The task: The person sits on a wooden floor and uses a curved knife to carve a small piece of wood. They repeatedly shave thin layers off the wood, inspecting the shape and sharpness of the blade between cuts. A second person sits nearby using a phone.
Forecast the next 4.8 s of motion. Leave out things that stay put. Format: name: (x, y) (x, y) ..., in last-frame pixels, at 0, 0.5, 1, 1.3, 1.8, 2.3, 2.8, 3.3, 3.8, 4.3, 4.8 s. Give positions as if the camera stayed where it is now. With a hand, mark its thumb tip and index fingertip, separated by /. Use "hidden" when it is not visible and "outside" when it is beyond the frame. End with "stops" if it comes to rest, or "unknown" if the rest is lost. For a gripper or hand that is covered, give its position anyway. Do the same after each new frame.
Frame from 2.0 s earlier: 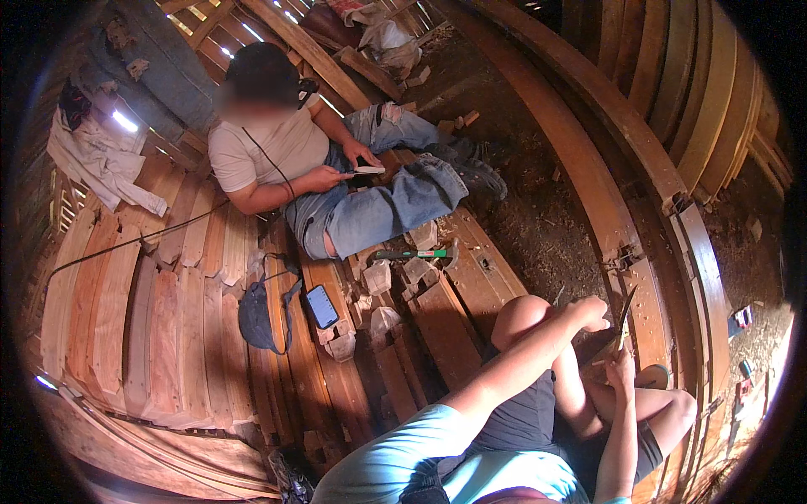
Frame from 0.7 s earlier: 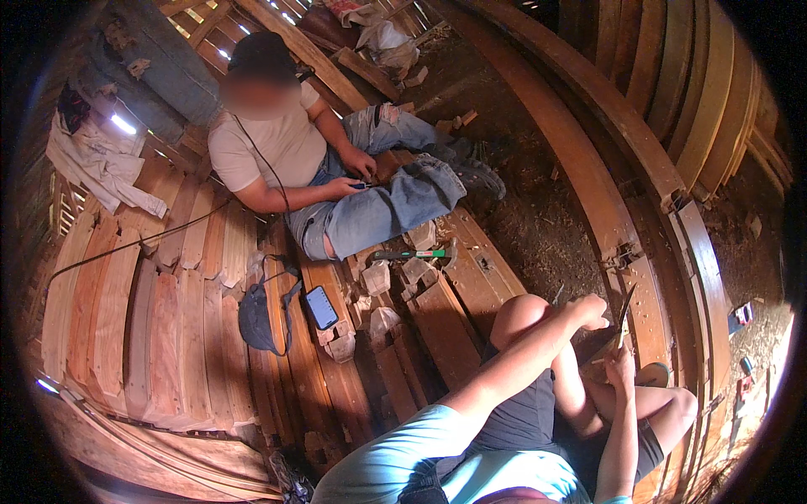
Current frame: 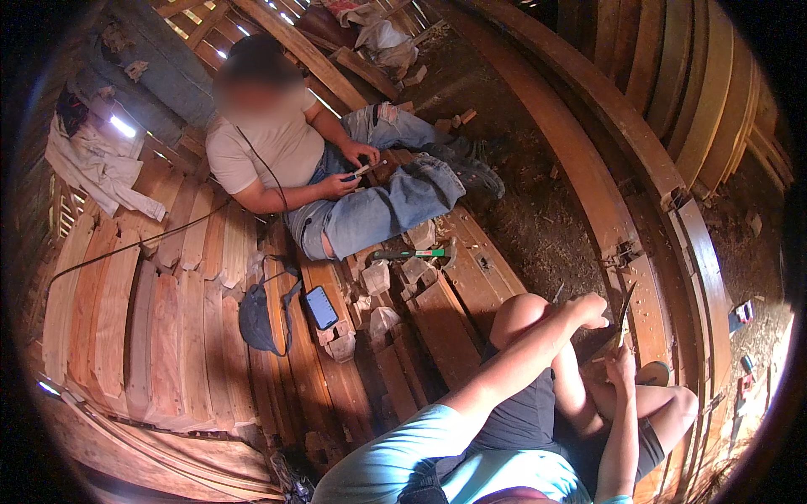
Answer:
curved knife with wooden handle: (622, 320) (619, 320) (644, 320) (646, 310) (619, 321) (617, 328) (614, 326) (614, 324) (615, 324) (621, 325) (624, 326)
small wooden peg: hidden hidden hidden (622, 346) hidden hidden hidden hidden (610, 293) (627, 312) (631, 316)
right hand: (611, 351)/(617, 348) (610, 352)/(614, 342) (624, 348)/(630, 339) (636, 349)/(639, 341) (618, 357)/(623, 349) (614, 358)/(621, 355) (614, 357)/(617, 351) (613, 351)/(620, 347) (613, 355)/(623, 351) (616, 346)/(626, 346) (627, 339)/(633, 345)

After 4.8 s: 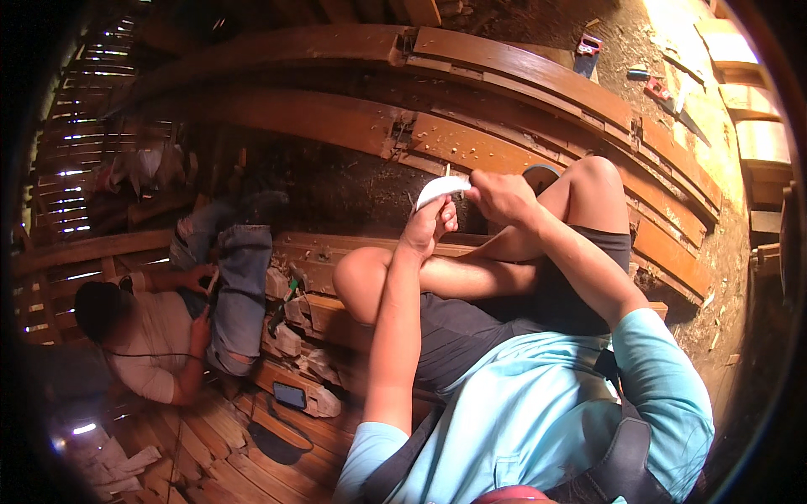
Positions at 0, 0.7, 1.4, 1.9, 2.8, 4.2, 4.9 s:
curved knife with wooden handle: (454, 184) (470, 179) (480, 138) (467, 164) (464, 167) (461, 175) (461, 175)
small wooden peg: (448, 173) (437, 171) (442, 154) (447, 155) (432, 156) stops
left hand: (443, 192)/(450, 201) (439, 173)/(440, 179) (439, 156)/(439, 155) (440, 167)/(441, 166) (435, 161)/(435, 157) stops
right hand: (467, 191)/(482, 185) (467, 195)/(473, 185) (491, 169)/(498, 160) (482, 186)/(492, 177) (486, 192)/(494, 185) (477, 200)/(489, 194) (479, 199)/(491, 194)

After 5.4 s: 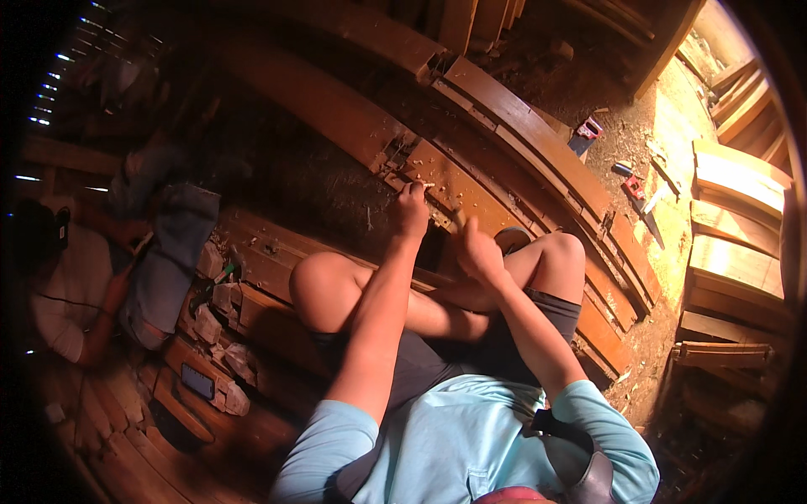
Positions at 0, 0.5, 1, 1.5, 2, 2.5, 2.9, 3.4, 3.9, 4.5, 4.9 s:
curved knife with wooden handle: (456, 207) (444, 207) (458, 194) (473, 191) (443, 208) (415, 227) (420, 222) (478, 231) (412, 226) (433, 235) (446, 241)
small wooden peg: (426, 185) (420, 180) (406, 177) (450, 241) (431, 257) (414, 254) (415, 253) (379, 222) (371, 214) (395, 223) (394, 222)
left hand: (422, 189)/(423, 185) (419, 193)/(421, 190) (404, 178)/(406, 177) (443, 244)/(443, 236) (437, 258)/(437, 269) (424, 256)/(422, 260) (417, 256)/(420, 264) (375, 223)/(385, 228) (371, 222)/(379, 230) (393, 236)/(394, 253) (389, 228)/(397, 243)
right hand: (458, 233)/(472, 228) (455, 239)/(466, 232) (461, 227)/(469, 231) (464, 239)/(466, 237) (455, 260)/(458, 244) (441, 266)/(448, 252) (441, 259)/(449, 245) (460, 256)/(469, 237) (437, 254)/(430, 229) (453, 239)/(452, 213) (442, 249)/(446, 233)

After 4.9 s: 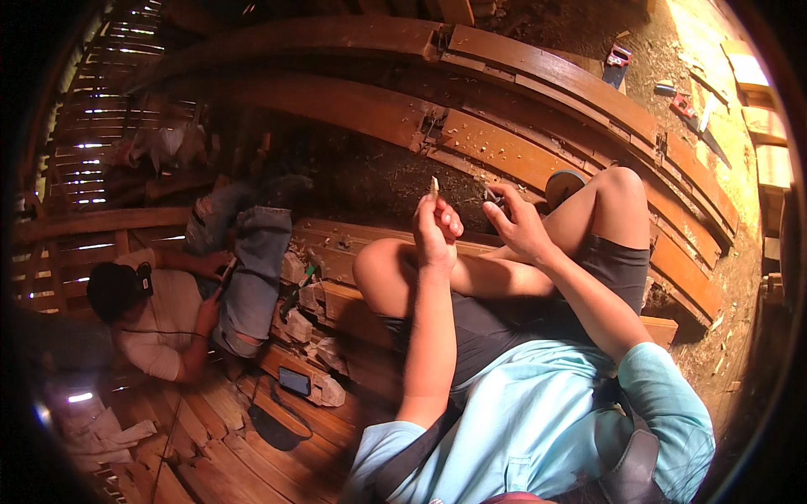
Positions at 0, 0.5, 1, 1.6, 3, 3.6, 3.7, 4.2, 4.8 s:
curved knife with wooden handle: (490, 195) (506, 168) (497, 170) (454, 195) (493, 139) (459, 194) (458, 194) (494, 157) (461, 195)
small wooden peg: (434, 189) (486, 206) (475, 200) (428, 190) (451, 196) (431, 189) (430, 190) (445, 197) (435, 187)
left hand: (431, 196)/(442, 207) (486, 209)/(483, 205) (468, 200)/(476, 213) (428, 198)/(433, 208) (450, 197)/(461, 212) (425, 192)/(431, 210) (426, 193)/(432, 211) (439, 197)/(447, 214) (437, 198)/(444, 205)
right hand: (487, 204)/(489, 189) (495, 189)/(498, 188) (492, 196)/(493, 190) (488, 214)/(471, 191) (514, 174)/(506, 150) (495, 213)/(476, 192) (496, 212)/(476, 191) (514, 190)/(505, 164) (493, 216)/(477, 194)

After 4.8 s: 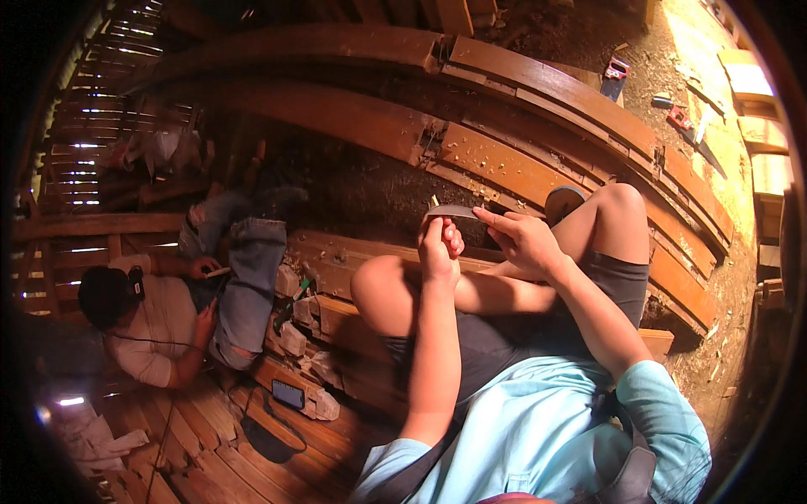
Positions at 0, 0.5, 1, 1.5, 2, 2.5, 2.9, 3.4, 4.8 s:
curved knife with wooden handle: (462, 212) (455, 213) (462, 202) (492, 184) (506, 179) (500, 190) (476, 208) (475, 205) (485, 197)
small wooden peg: (435, 203) (431, 206) (436, 198) (473, 201) (490, 212) (459, 204) (446, 198) (449, 196) (454, 199)
left hand: (436, 214)/(444, 222) (443, 217)/(448, 221) (442, 210)/(441, 214) (472, 211)/(469, 211) (493, 215)/(496, 212) (461, 207)/(466, 212) (450, 211)/(450, 207) (455, 206)/(460, 211) (454, 205)/(464, 214)
right hand: (493, 233)/(478, 210) (493, 232)/(480, 211) (504, 219)/(492, 195) (496, 209)/(499, 198) (502, 213)/(502, 205) (498, 212)/(501, 205) (495, 220)/(499, 218) (501, 209)/(504, 211) (518, 219)/(499, 192)

